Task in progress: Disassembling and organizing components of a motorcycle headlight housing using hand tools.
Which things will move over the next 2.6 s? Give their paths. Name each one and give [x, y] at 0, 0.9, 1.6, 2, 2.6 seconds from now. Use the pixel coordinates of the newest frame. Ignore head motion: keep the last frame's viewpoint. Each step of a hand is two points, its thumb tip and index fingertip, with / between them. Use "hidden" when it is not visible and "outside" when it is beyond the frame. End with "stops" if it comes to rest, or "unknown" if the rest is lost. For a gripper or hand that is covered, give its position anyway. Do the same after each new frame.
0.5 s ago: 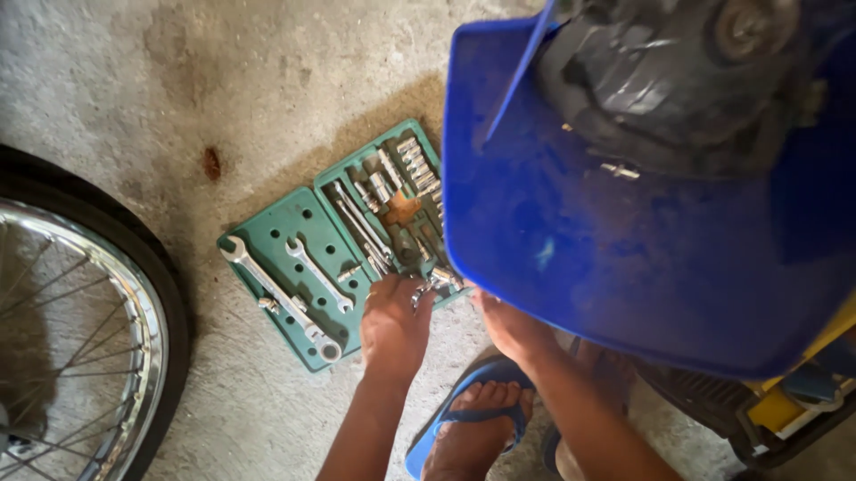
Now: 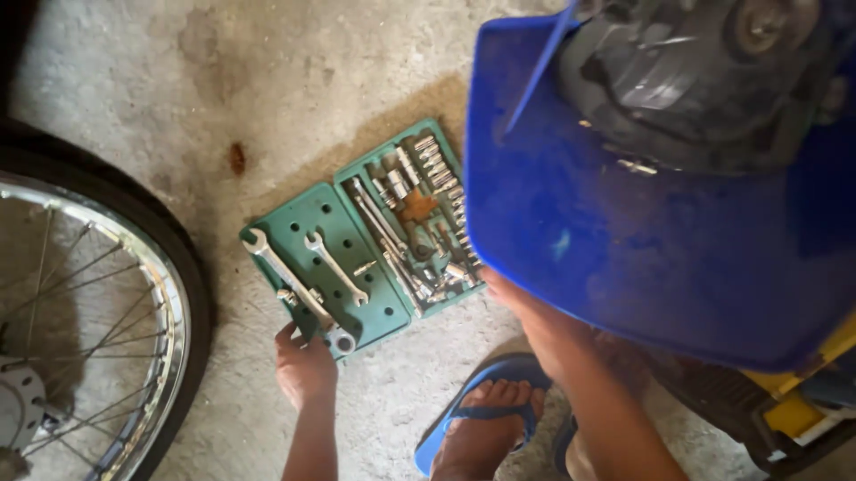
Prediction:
blue motorcycle headlight housing: [662, 134] [695, 131] [720, 74] [706, 71] [699, 75]
left hand: [316, 334]/[294, 325] [597, 279]/[582, 247] [654, 254]/[604, 272] [635, 241]/[575, 238] [713, 249]/[732, 219]
right hand: [493, 265]/[491, 245] [736, 301]/[726, 256] [842, 189]/[820, 201] outside/[814, 209] [851, 235]/[849, 213]

